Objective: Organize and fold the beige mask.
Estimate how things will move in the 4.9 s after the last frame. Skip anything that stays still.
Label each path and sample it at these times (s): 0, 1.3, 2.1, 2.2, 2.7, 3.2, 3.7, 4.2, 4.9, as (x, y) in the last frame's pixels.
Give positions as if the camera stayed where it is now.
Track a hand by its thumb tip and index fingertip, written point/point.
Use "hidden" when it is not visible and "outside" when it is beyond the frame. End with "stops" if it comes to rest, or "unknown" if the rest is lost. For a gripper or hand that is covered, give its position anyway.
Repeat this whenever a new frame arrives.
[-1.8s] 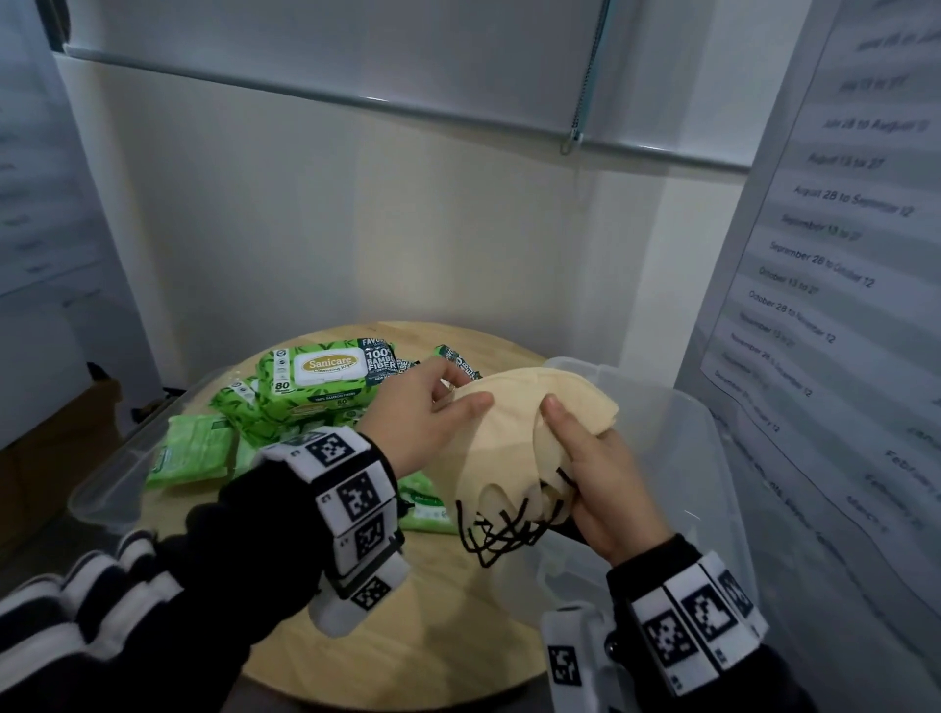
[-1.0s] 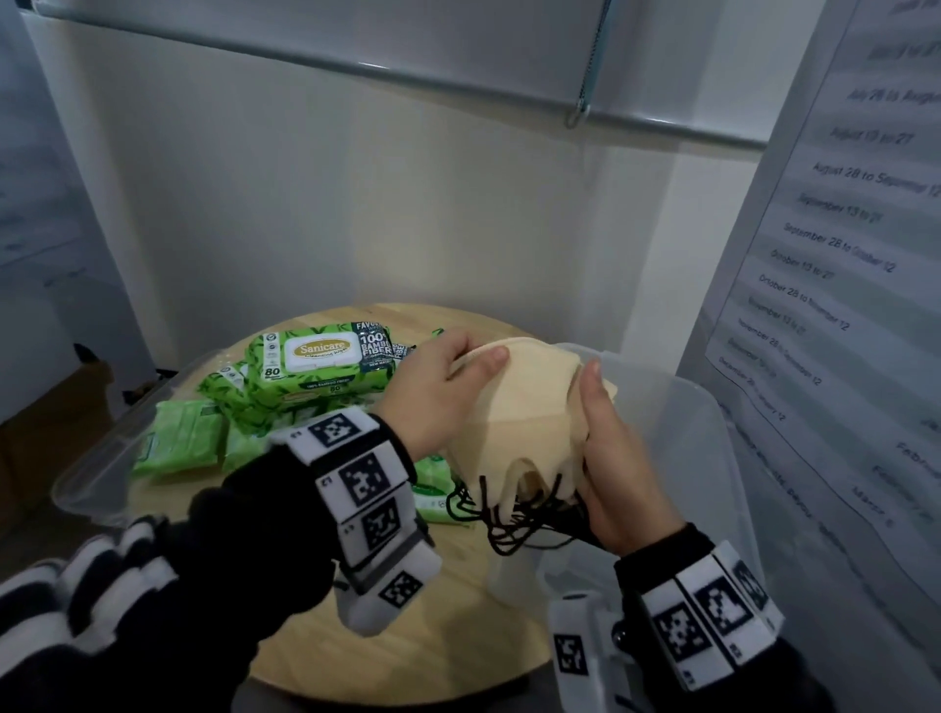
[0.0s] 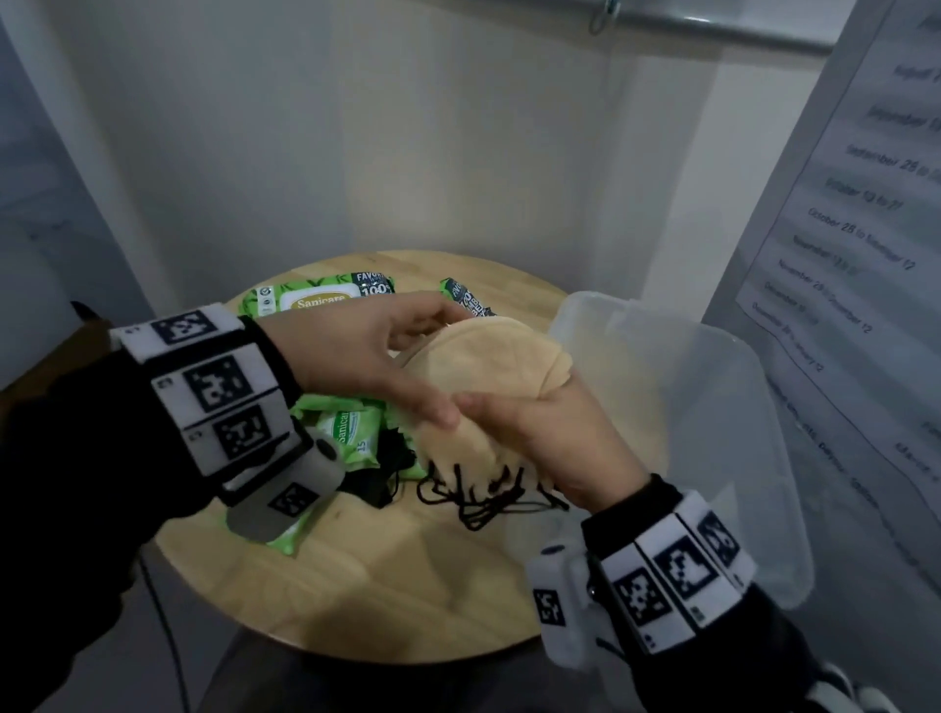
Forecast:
stack of beige masks with black ear loops: (485, 394) (585, 355) (596, 377) (611, 372) (634, 388) (567, 402) (545, 411) (525, 390) (491, 414)
black face mask: (379, 468) (395, 457) (507, 353) (522, 353) (532, 345) (486, 378) (484, 421) (412, 353) (384, 420)
left hand: (459, 438)/(491, 339) (391, 493)/(385, 450) (481, 393)/(512, 366) (506, 431)/(534, 395) (571, 401)/(504, 356) (519, 382)/(525, 354) (484, 363)/(493, 359) (403, 336)/(384, 339) (469, 328)/(495, 339)
right hand: (450, 399)/(460, 354) (580, 353)/(574, 340) (625, 362)/(562, 331) (651, 360)/(582, 333) (686, 388)/(590, 346) (593, 412)/(528, 380) (558, 390)/(513, 379) (538, 383)/(499, 371) (491, 416)/(472, 404)

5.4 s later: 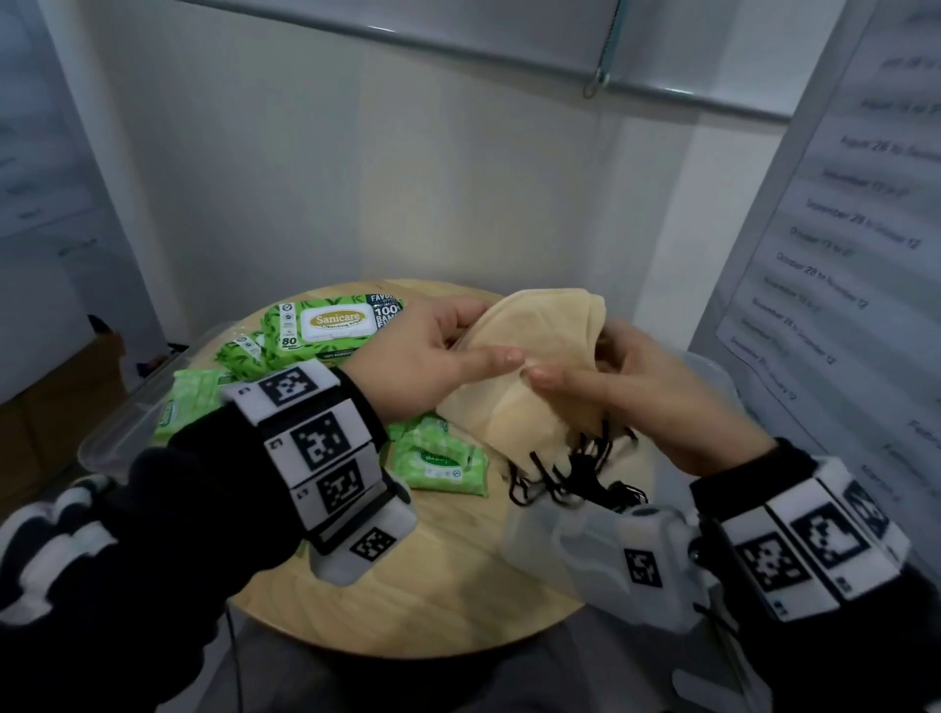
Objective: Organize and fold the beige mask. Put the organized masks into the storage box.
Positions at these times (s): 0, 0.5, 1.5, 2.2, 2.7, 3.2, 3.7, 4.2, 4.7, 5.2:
stack of beige masks with black ear loops: (529, 375) (571, 309) (616, 378) (625, 385) hidden hidden hidden hidden hidden (565, 519)
left hand: (524, 355)/(532, 333) (543, 281)/(549, 269) (541, 409)/(581, 334) (573, 419)/(589, 292) unknown
right hand: (519, 372)/(535, 329) (612, 372)/(633, 377) (598, 335)/(570, 318) (598, 375)/(568, 334) unknown

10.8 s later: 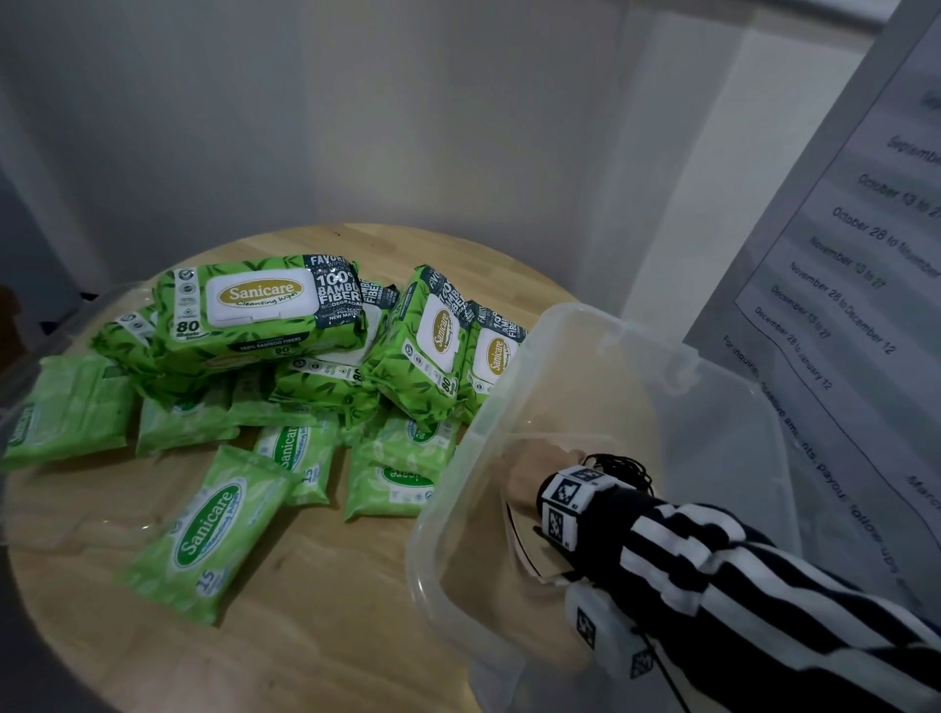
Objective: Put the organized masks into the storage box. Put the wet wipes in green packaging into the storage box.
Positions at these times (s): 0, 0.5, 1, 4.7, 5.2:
large green Sanicare wet wipes pack: (260, 310) (260, 310) (260, 310) (258, 271) (257, 275)
large green Sanicare wet wipes pack: (425, 344) (425, 344) (425, 344) (410, 368) (434, 280)

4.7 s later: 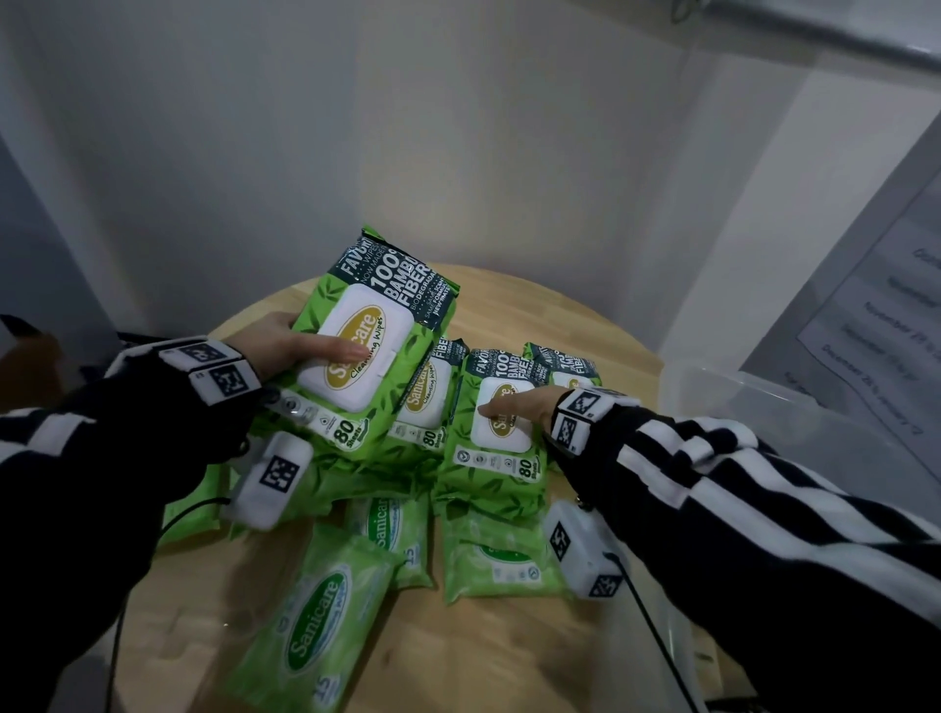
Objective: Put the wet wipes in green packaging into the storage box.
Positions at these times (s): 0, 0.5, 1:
large green Sanicare wet wipes pack: (363, 345) (363, 350) (458, 241)
large green Sanicare wet wipes pack: (497, 429) (547, 351) (638, 209)
left hand: (358, 382)/(366, 353) (375, 380)/(373, 357) (511, 323)/(497, 278)

